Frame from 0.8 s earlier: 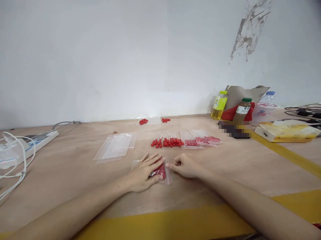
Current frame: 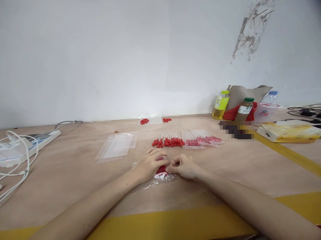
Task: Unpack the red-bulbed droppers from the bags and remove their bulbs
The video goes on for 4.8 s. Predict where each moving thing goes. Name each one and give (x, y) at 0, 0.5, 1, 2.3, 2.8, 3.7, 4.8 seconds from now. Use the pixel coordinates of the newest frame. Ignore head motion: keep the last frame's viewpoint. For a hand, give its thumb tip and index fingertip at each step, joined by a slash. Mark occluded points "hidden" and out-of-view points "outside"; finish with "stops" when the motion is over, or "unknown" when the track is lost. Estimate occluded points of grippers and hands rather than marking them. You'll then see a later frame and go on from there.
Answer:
bunch of red-bulbed droppers: hidden hidden hidden hidden hidden (157, 165) (173, 155)
left hand: (165, 163)/(170, 163) (167, 166)/(166, 169) (166, 164)/(168, 167) (165, 167)/(164, 171) (158, 170)/(163, 158) (156, 176)/(160, 156) (153, 173)/(157, 157)
right hand: (166, 170)/(171, 173) (165, 173)/(172, 175) (169, 166)/(174, 174) (168, 166)/(170, 171) (170, 165)/(165, 163) (161, 171)/(162, 164) (182, 150)/(183, 148)

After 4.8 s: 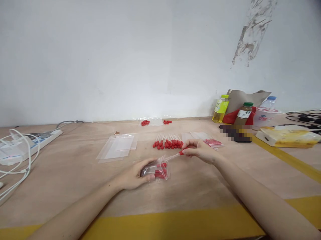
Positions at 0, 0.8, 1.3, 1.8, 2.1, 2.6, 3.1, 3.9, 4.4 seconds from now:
bunch of red-bulbed droppers: (174, 156) (151, 142) stops
bunch of red-bulbed droppers: hidden hidden hidden hidden hidden hidden (156, 170) (164, 171) (174, 160)
left hand: (154, 173)/(158, 158) (158, 141)/(155, 141) (157, 142)/(153, 141) (155, 142)/(149, 142) (154, 165)/(157, 159) (156, 180)/(161, 163) (156, 187)/(161, 163) unknown
right hand: (182, 152)/(184, 150) (169, 157)/(170, 154) (169, 167)/(170, 167) (169, 166)/(169, 168) (166, 166)/(167, 167) (166, 173)/(163, 171) (167, 171)/(161, 167) (172, 180)/(168, 173) (186, 161)/(182, 160)

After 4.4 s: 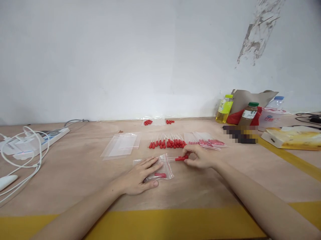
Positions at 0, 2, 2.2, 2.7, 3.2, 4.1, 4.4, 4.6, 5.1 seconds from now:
clear zip bag: (153, 169) (152, 169) (152, 169) (153, 169) (154, 169) (150, 174) (150, 174) (150, 174) (149, 177)
bunch of red-bulbed droppers: (176, 159) (153, 142) stops
bunch of red-bulbed droppers: (155, 176) (155, 176) (155, 176) (155, 176) (158, 172) (174, 135) (167, 136) (165, 139) (171, 140)
left hand: (157, 185)/(163, 163) (162, 138)/(156, 137) (159, 139)/(154, 137) (157, 178)/(164, 165) (157, 172)/(163, 162) (148, 161)/(150, 161) (150, 163)/(147, 159) (150, 164)/(149, 161) (146, 166)/(142, 166)
right hand: (187, 160)/(184, 159) (175, 161)/(170, 158) (173, 163)/(170, 163) (169, 168)/(165, 167) (165, 176)/(162, 172) (178, 136)/(180, 135) (167, 138)/(166, 138) (162, 140)/(165, 140) (171, 141)/(173, 143)

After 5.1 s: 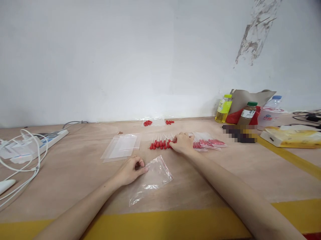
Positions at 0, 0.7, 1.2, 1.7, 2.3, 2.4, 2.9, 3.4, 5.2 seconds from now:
clear zip bag: (151, 179) (146, 164) (122, 147) (117, 149) (114, 150) stops
clear zip bag: (210, 139) (210, 139) (213, 139) (214, 139) (167, 181) (163, 180) (162, 170) (162, 167) (158, 170)
left hand: (148, 167)/(143, 168) (139, 155)/(134, 158) (122, 146)/(120, 141) (131, 149)/(131, 142) (152, 170)/(157, 153) (155, 181)/(160, 159) (156, 179)/(155, 159) (166, 161)/(172, 155) (167, 156)/(166, 160)

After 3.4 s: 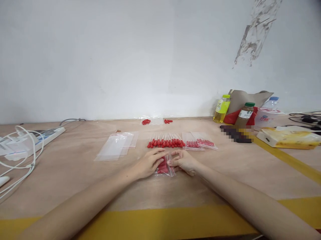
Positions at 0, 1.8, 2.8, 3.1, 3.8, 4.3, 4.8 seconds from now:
bunch of red-bulbed droppers: hidden hidden (161, 163) (162, 161) (168, 158) (189, 131) (172, 137)
left hand: (162, 160)/(169, 154) (163, 155)/(163, 158) (154, 174)/(158, 156) (154, 174)/(157, 156) (153, 173)/(157, 160) stops
right hand: (167, 163)/(172, 154) (172, 165)/(171, 168) (164, 167)/(167, 160) (164, 167)/(166, 158) (169, 158)/(173, 155) (194, 132)/(196, 130) (172, 138)/(169, 138)

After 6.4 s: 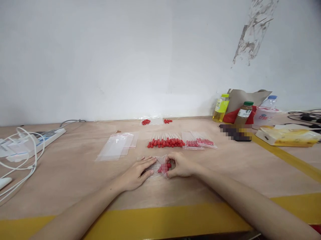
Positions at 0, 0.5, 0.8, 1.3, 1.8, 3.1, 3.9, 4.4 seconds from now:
bunch of red-bulbed droppers: (160, 169) (165, 167) (166, 167) (179, 157) (170, 148) (144, 144) (147, 142) (148, 140)
right hand: (167, 176)/(166, 168) (168, 173)/(167, 164) (170, 173)/(169, 168) (183, 155)/(182, 155) (174, 152)/(169, 149) (174, 156)/(172, 145) (174, 157)/(172, 146) (168, 163)/(167, 159)

